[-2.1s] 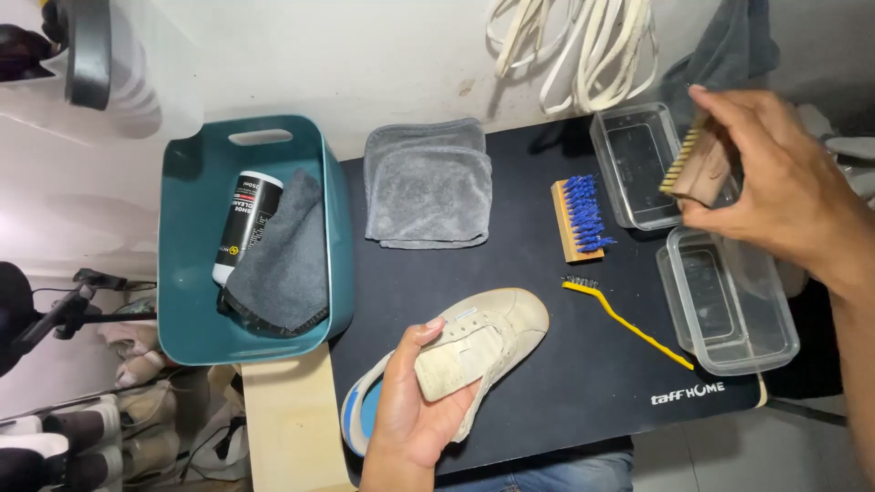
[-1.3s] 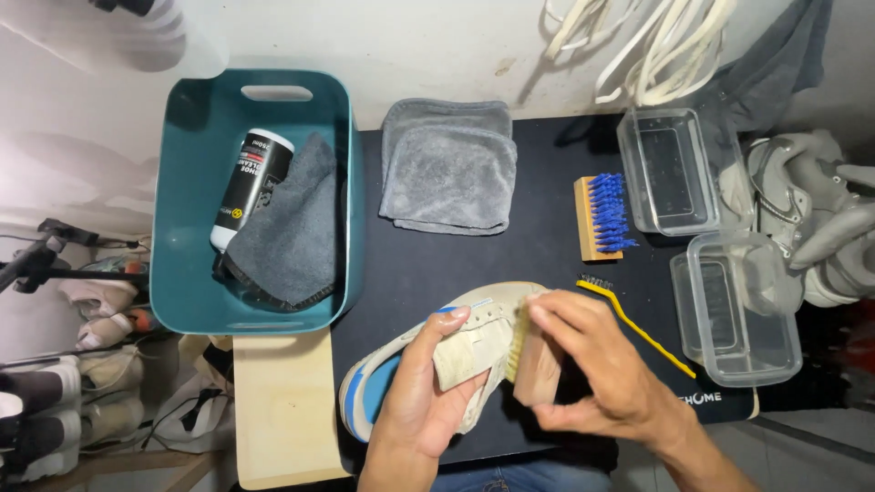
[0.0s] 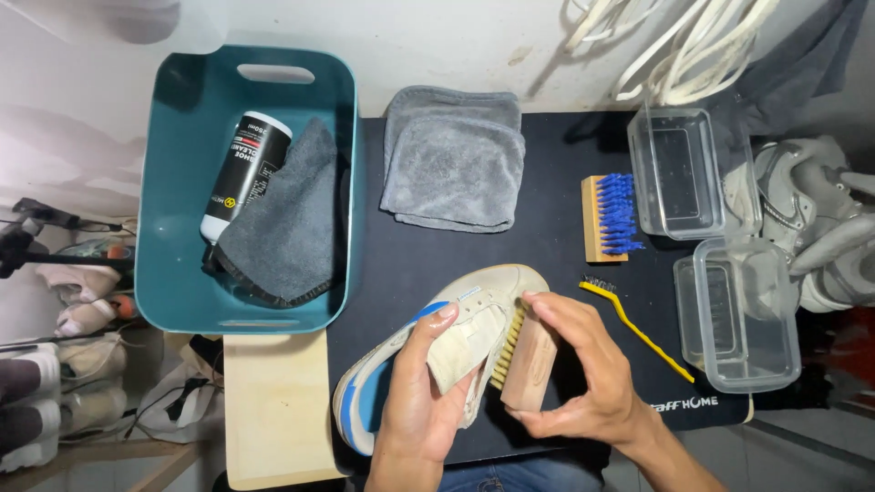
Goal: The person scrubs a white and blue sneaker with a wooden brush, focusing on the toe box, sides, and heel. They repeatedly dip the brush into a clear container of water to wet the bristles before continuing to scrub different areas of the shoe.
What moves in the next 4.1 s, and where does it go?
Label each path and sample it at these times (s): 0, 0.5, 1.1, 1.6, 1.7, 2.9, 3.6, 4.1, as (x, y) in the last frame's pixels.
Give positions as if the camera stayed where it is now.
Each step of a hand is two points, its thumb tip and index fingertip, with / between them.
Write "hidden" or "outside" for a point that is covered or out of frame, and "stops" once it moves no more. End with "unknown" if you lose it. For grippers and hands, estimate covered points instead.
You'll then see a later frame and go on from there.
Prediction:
white and blue sneaker: (448, 346) (443, 348) (442, 353) (444, 364) (436, 363) (441, 346) (451, 355) hidden
wooden brush with yellow bristles: (525, 359) (555, 284) (551, 293) (579, 282) (543, 331) (542, 298) (600, 293) (802, 243)
left hand: (451, 310)/(473, 298) (463, 326)/(498, 306) (462, 319)/(500, 298) (465, 319)/(506, 298) (463, 322)/(504, 303) (470, 338)/(477, 311) (423, 319)/(477, 300) unknown
right hand: (505, 407)/(541, 306) (511, 317)/(563, 236) (534, 333)/(580, 243) (540, 355)/(584, 247) (515, 392)/(554, 285) (526, 334)/(581, 263) (578, 343)/(653, 239) (795, 281)/outside

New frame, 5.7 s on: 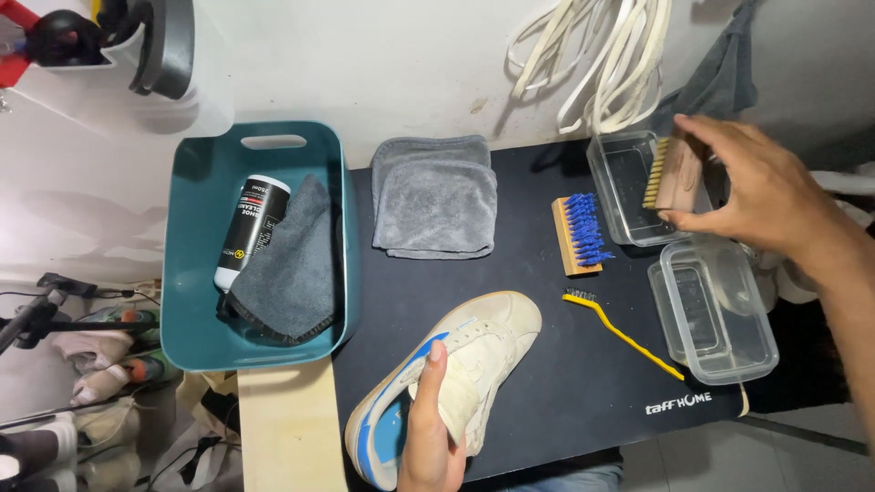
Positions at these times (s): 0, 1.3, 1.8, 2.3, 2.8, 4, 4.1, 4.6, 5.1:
white and blue sneaker: (446, 373) hidden hidden (444, 384) (443, 386) (426, 357) stops
wooden brush with yellow bristles: (674, 174) (541, 331) (553, 309) (529, 365) (539, 346) (479, 362) (505, 313) (503, 302) (454, 395)
right hand: (674, 225)/(688, 110) (527, 375)/(527, 294) (525, 360)/(538, 284) (509, 411)/(542, 348) (510, 377)/(551, 320) (458, 396)/(497, 336) (471, 357)/(512, 303) (475, 327)/(513, 276) (437, 452)/(457, 363)

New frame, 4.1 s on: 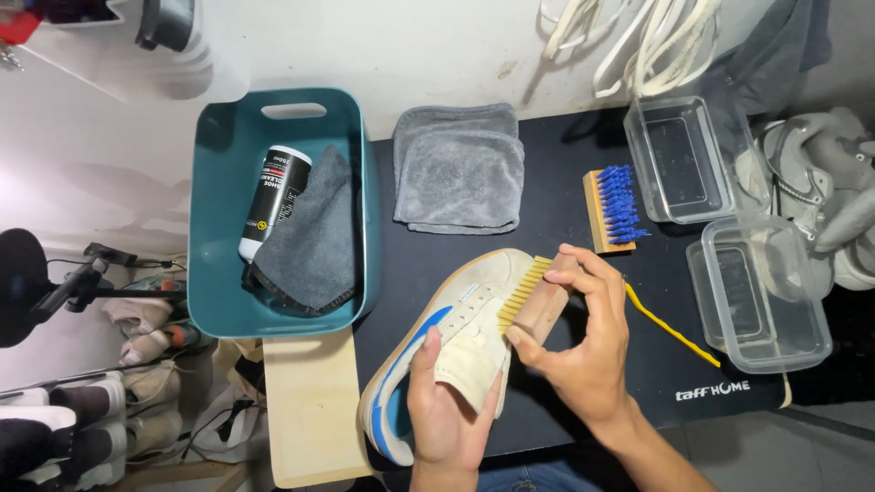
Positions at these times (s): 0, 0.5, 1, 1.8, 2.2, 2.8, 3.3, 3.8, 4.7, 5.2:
white and blue sneaker: (455, 343) (452, 340) (452, 347) (456, 335) (455, 341) (457, 348) (455, 356) (463, 356) stops
wooden brush with yellow bristles: (536, 299) (535, 287) (481, 382) (473, 413) (481, 403) (479, 370) (502, 300) (508, 313) (530, 321) (498, 378)
left hand: (430, 326)/(484, 281) (466, 354)/(484, 298) (427, 353)/(487, 317) (436, 335)/(490, 333) (439, 335)/(508, 320) (441, 335)/(500, 311) (442, 332)/(498, 296) (439, 327)/(504, 300) (448, 331)/(508, 304) (447, 329)/(512, 308)
right hand: (499, 343)/(544, 289) (503, 312)/(546, 260) (462, 438)/(484, 349) (472, 465)/(473, 377) (488, 457)/(485, 367) (453, 405)/(482, 337) (480, 338)/(498, 275) (490, 342)/(503, 280) (496, 374)/(520, 318) (479, 437)/(502, 368)

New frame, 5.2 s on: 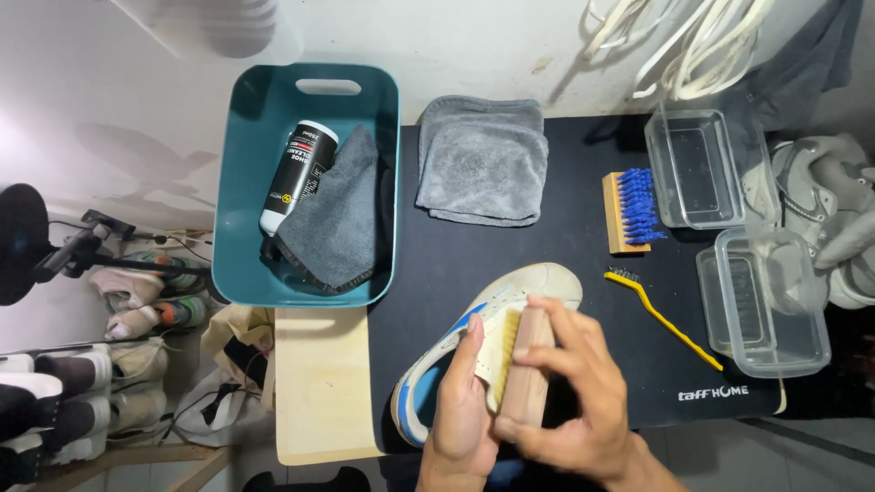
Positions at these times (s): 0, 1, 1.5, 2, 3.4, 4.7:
wooden brush with yellow bristles: (522, 365) (532, 318) (565, 279) (584, 285) (547, 323) (592, 270)
left hand: (473, 315)/(537, 299) (483, 315)/(538, 299) (479, 312)/(540, 297) (450, 324)/(508, 290) (492, 336)/(511, 299) (457, 357)/(489, 322)
right hand: (501, 422)/(528, 355) (505, 394)/(524, 323) (535, 327)/(563, 268) (553, 322)/(589, 267) (528, 372)/(553, 313) (550, 311)/(584, 258)

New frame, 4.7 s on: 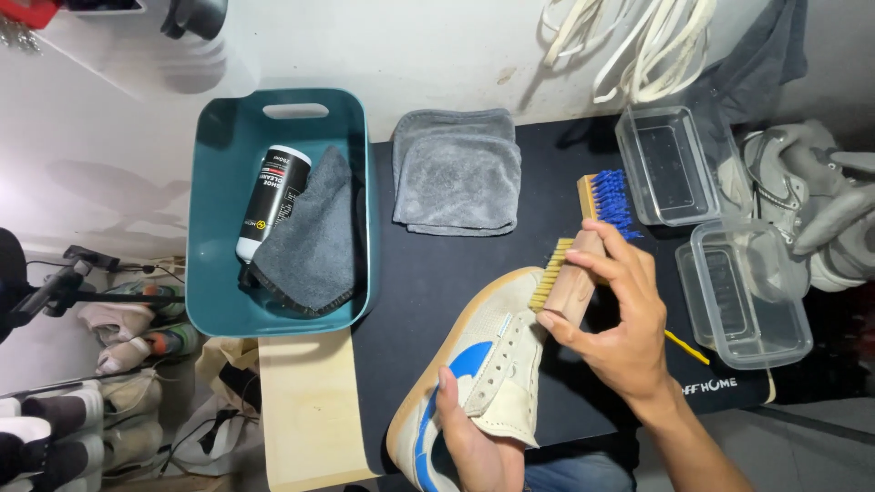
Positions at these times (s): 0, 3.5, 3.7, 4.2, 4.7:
wooden brush with yellow bristles: (567, 280) (524, 361) (615, 261) (636, 300) (563, 307)
left hand: (441, 374)/(475, 335) (432, 480)/(414, 450) (436, 446)/(416, 420) (373, 383)/(456, 333) (395, 361)/(494, 305)
right hand: (530, 323)/(559, 268) (484, 408)/(516, 356) (551, 299)/(587, 260) (626, 343)/(662, 272) (526, 335)/(569, 296)

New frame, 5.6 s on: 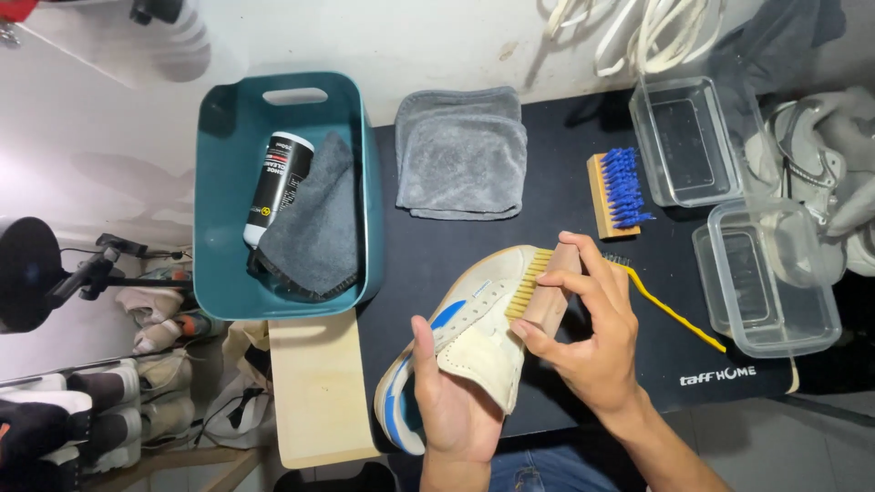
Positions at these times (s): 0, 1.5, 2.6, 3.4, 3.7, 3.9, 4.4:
white and blue sneaker: (465, 336) (449, 342) (454, 340) (454, 346) (464, 357) (476, 365) (543, 329)
wooden brush with yellow bristles: (544, 291) (477, 337) (527, 302) (478, 374) (576, 259) (646, 270) (692, 318)
left hand: (411, 317)/(490, 270) (426, 324)/(488, 288) (452, 327)/(493, 284) (451, 338)/(502, 316) (450, 347)/(488, 310) (452, 339)/(501, 314) (553, 269)/(609, 311)
right hand: (513, 318)/(542, 282) (445, 391)/(463, 339) (502, 337)/(510, 304) (442, 424)/(456, 373) (558, 275)/(570, 244) (614, 286)/(607, 248) (780, 311)/(671, 281)

